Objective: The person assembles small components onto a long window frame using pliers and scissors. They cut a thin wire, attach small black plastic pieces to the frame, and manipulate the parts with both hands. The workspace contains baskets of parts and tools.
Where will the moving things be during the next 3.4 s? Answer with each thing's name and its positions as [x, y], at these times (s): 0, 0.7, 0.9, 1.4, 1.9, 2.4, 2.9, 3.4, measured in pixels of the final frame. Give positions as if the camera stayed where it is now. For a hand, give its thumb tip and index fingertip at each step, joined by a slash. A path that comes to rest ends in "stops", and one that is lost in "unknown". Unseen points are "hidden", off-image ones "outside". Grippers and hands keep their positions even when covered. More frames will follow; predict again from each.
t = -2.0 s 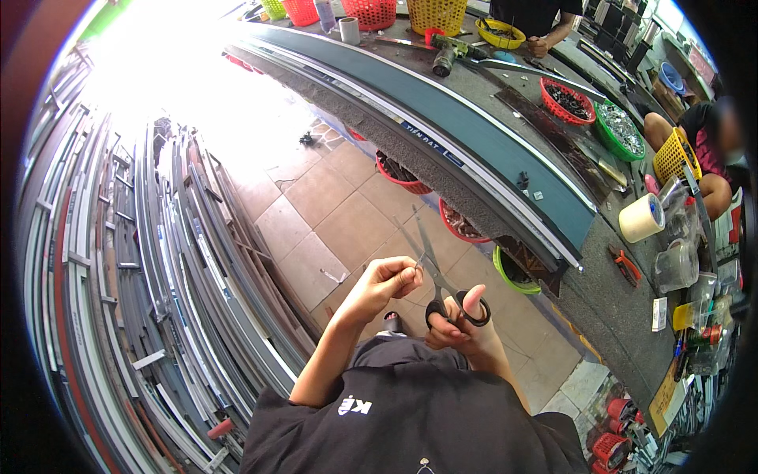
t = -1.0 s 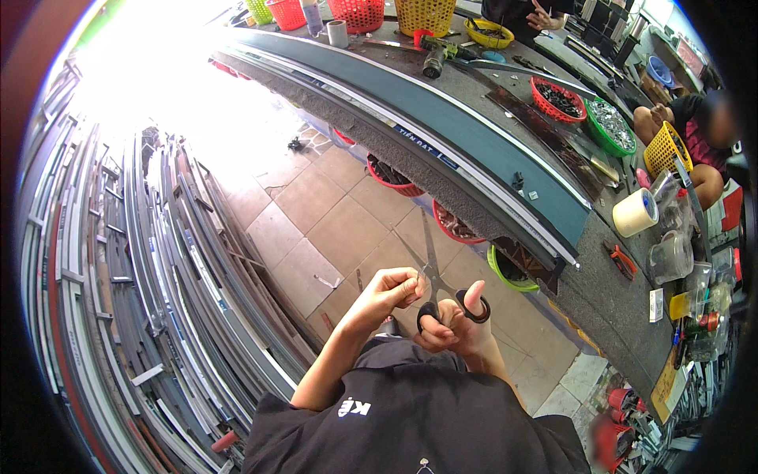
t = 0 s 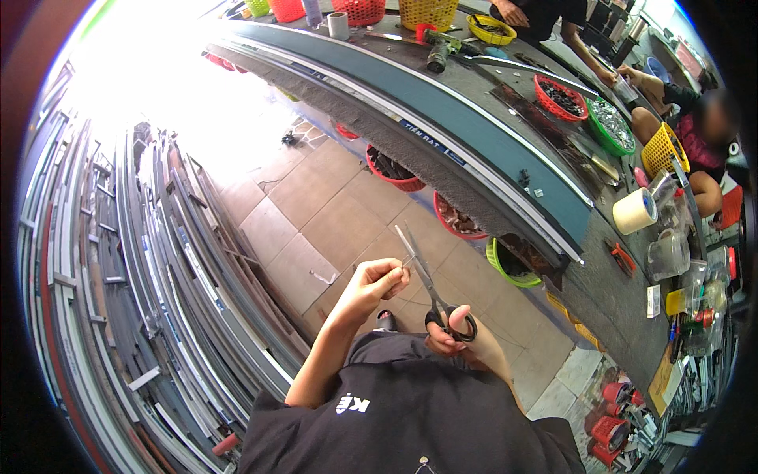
black-handled scissors: [434, 295] [499, 262] [485, 273] [473, 295] [470, 305] [473, 303] [475, 303] [477, 287]
long thin wire: [406, 296] [408, 300] [332, 270] [276, 257] [279, 270] [267, 230] [264, 226] [319, 203]
left hand: [403, 268]/[403, 285] [366, 271]/[367, 279] [175, 183]/[183, 179] [135, 222]/[126, 211] [116, 144]/[120, 136] [158, 158]/[163, 160] [131, 96]/[138, 83] [159, 58]/[166, 49]
right hand: [467, 307]/[451, 345] [539, 286]/[488, 320] [523, 297]/[477, 331] [489, 307]/[463, 338] [464, 314]/[456, 336] [467, 310]/[463, 333] [467, 310]/[465, 331] [467, 310]/[463, 307]

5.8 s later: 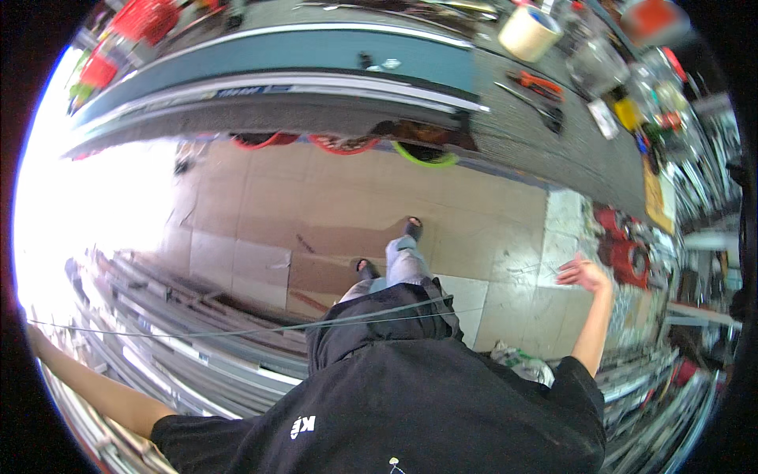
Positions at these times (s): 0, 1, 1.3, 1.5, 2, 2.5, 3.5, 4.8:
long thin wire: [261, 329] [438, 302] [440, 297] [436, 320] [407, 265] [369, 271] [404, 320] [587, 264]
right hand: [581, 248]/[566, 268] [451, 301]/[449, 303] [456, 304]/[455, 303] [454, 324]/[452, 317] [483, 296]/[483, 297] [425, 272]/[422, 268] [570, 282]/[573, 275] [580, 285]/[567, 270]

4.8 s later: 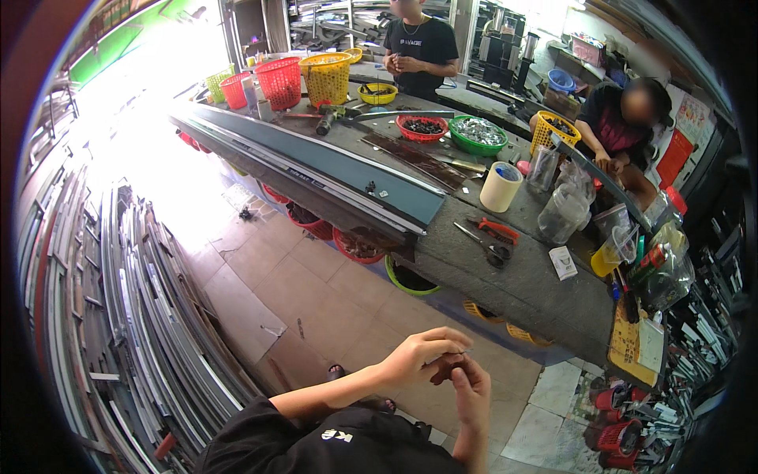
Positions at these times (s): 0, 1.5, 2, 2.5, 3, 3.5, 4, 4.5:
small black plastic piece: [371, 185] [375, 193] [371, 195] [409, 185] stops
left hand: [456, 357]/[458, 354] [379, 194]/[375, 190] [375, 193]/[376, 191] [409, 186]/[411, 178] stops
right hand: [452, 369]/[444, 355] [640, 377]/[652, 382] [456, 191]/[453, 195] [440, 209]/[436, 211] stops

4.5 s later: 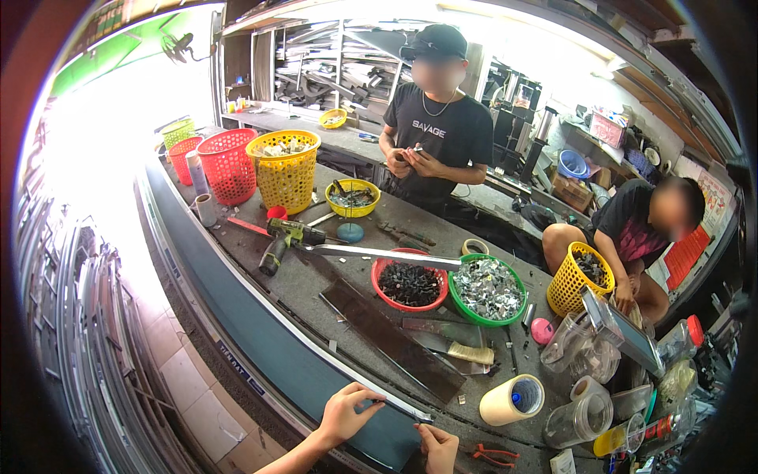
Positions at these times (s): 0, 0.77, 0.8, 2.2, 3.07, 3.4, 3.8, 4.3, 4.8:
left hand: [383, 405]/[384, 396] [382, 404]/[384, 397] [382, 404]/[384, 397] [382, 406]/[385, 397] [382, 412]/[384, 408] [390, 423]/[394, 421] [387, 419]/[392, 416] [387, 412]/[392, 408] [378, 406]/[378, 398]
right hand: [422, 425]/[419, 422] [422, 425]/[419, 422] [422, 425]/[419, 422] [421, 426]/[416, 425] [405, 397]/[408, 393] [409, 393]/[414, 388] [410, 391]/[416, 387] [409, 393]/[413, 389] [405, 416]/[403, 413]

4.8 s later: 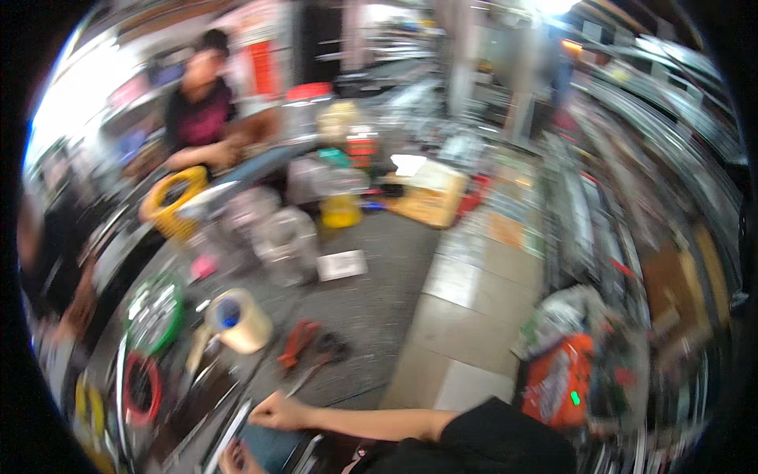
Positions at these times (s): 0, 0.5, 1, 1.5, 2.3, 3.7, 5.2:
long thin wire: hidden hidden hidden hidden hidden [256, 432] [357, 360]
left hand: [241, 447]/[235, 444] [252, 439]/[240, 435] [257, 439]/[247, 436] [260, 439]/[248, 434] [260, 439]/[248, 434] [244, 441]/[235, 431] [232, 452]/[225, 433]
right hand: [255, 422]/[257, 420] [265, 414]/[265, 415] [265, 412]/[264, 411] [268, 413]/[267, 413] [273, 410]/[271, 412] [261, 430]/[261, 431] [258, 440]/[258, 437]

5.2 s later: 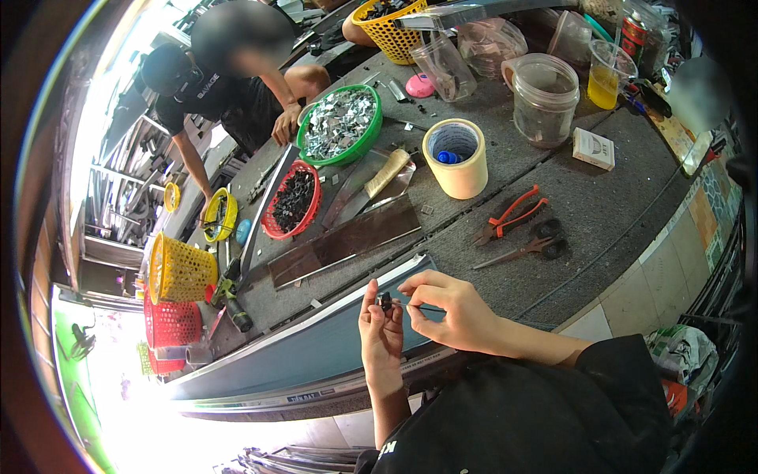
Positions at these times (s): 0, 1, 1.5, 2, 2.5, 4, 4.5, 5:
long thin wire: [580, 276] [411, 291] [418, 287] [424, 283] [431, 293] [579, 293] [591, 282] [554, 310]
small black plastic piece: [385, 302] [415, 287] [425, 289] [435, 292] hidden hidden hidden [427, 304]
small square metal plate: hidden hidden hidden [385, 335] [385, 335] [385, 335] [381, 329] [396, 313]
left hand: [369, 311]/[372, 281] [415, 291]/[420, 280] [411, 281]/[414, 277] [418, 290]/[417, 287] [385, 309]/[384, 306] [378, 332]/[364, 327] [387, 331]/[378, 326] [379, 317]/[397, 300]
right hand: [412, 312]/[414, 308] [414, 293]/[419, 289] [420, 281]/[420, 283] [420, 282]/[420, 289] [432, 289]/[435, 292] [431, 295]/[435, 298] [431, 294]/[433, 296] [408, 316]/[414, 317]

